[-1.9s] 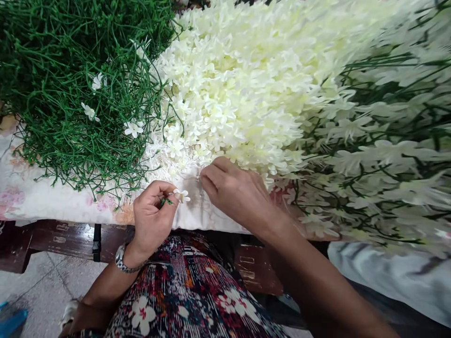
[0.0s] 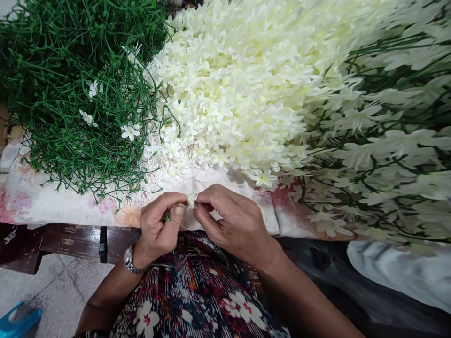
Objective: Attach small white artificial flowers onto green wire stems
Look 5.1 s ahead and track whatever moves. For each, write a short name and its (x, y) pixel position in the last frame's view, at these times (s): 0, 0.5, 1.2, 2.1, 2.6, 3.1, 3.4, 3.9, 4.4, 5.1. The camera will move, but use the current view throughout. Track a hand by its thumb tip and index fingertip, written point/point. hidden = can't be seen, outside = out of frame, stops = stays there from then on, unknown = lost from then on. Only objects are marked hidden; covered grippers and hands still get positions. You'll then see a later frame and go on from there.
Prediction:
green wire stem: (168, 216) (172, 211) (172, 216) (172, 222) (173, 222) (164, 215) (174, 210) (186, 209) (191, 213) (190, 206)
small white artificial flower: (192, 200) (191, 202) (190, 209) (193, 212) (193, 213) (191, 211) (202, 207) (206, 217) (197, 213) (194, 208)
left hand: (180, 209)/(187, 199) (186, 207)/(189, 204) (183, 210)/(192, 206) (184, 214)/(192, 210) (185, 214)/(193, 211) (187, 212)/(189, 210) (182, 211)/(196, 201) (185, 213)/(190, 211) (185, 214)/(195, 212) (187, 211)/(196, 214)
right hand: (203, 205)/(197, 209) (200, 208)/(195, 209) (198, 211)/(194, 210) (199, 213)/(195, 211) (197, 213)/(195, 214) (195, 217)/(194, 214) (205, 209)/(202, 209) (213, 216)/(211, 218) (207, 216)/(204, 220) (201, 211)/(199, 213)

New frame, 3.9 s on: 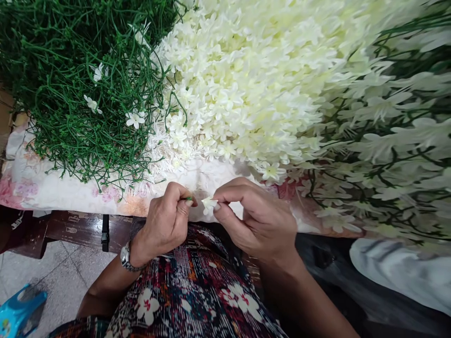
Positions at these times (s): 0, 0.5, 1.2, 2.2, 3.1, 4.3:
green wire stem: (189, 198) (194, 202) (193, 196) (194, 198) (186, 195) (181, 205)
small white artificial flower: (209, 206) (200, 202) (198, 198) (198, 198) (192, 196) (202, 212)
left hand: (188, 202)/(193, 200) (188, 203)/(198, 201) (190, 200)/(199, 204) (185, 203)/(197, 204) (184, 196)/(192, 200) (184, 205)/(183, 158)
right hand: (217, 205)/(215, 206) (210, 206)/(208, 209) (204, 200)/(202, 202) (203, 202)/(203, 204) (204, 204)/(194, 200) (218, 209)/(210, 198)

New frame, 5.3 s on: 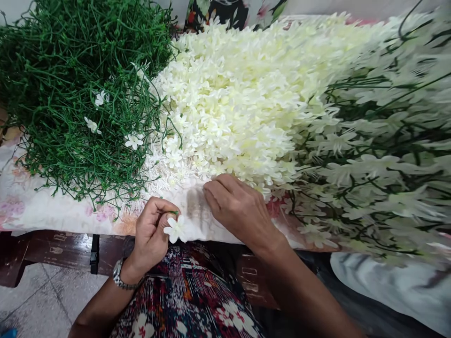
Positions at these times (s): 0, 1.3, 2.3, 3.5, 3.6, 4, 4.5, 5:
green wire stem: (174, 217) (177, 208) (179, 203) (182, 214) (186, 217) (183, 214) (182, 215) (192, 216)
small white artificial flower: (175, 229) (168, 275) (185, 258) (188, 267) (191, 269) (186, 269) (173, 270) (198, 268)
small white artificial flower: hidden hidden hidden (193, 207) (193, 209) (196, 209) (196, 216) (207, 224)
left hand: (171, 214)/(175, 214) (175, 209)/(180, 207) (185, 200)/(183, 202) (186, 212)/(193, 214) (185, 215)/(194, 215) (188, 213)/(193, 206) (191, 213)/(193, 213) (188, 217)/(204, 211)
right hand: (213, 189)/(212, 195) (218, 178)/(215, 181) (214, 207)/(211, 192) (206, 209)/(199, 211) (207, 210)/(200, 212) (204, 211)/(200, 204) (201, 217)/(196, 211) (213, 224)/(210, 225)

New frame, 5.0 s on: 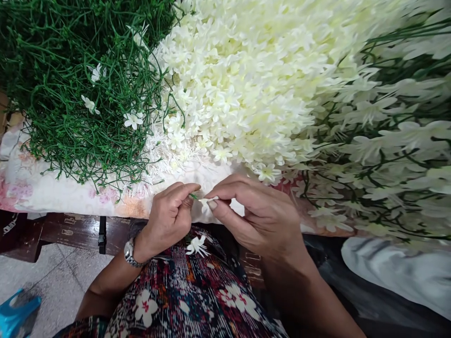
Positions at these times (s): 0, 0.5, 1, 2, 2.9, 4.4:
small white artificial flower: (197, 246) (201, 242) (199, 239) (204, 228) (183, 251) (183, 251)
small white artificial flower: (207, 203) (206, 198) (202, 192) (196, 193) stops
left hand: (189, 197)/(205, 191) (193, 198)/(198, 198) (194, 193)/(195, 197) stops
right hand: (214, 202)/(210, 203) (212, 196)/(209, 199) (205, 191)/(206, 200) (200, 193)/(200, 198) (202, 194)/(198, 193) (205, 195)/(200, 193)

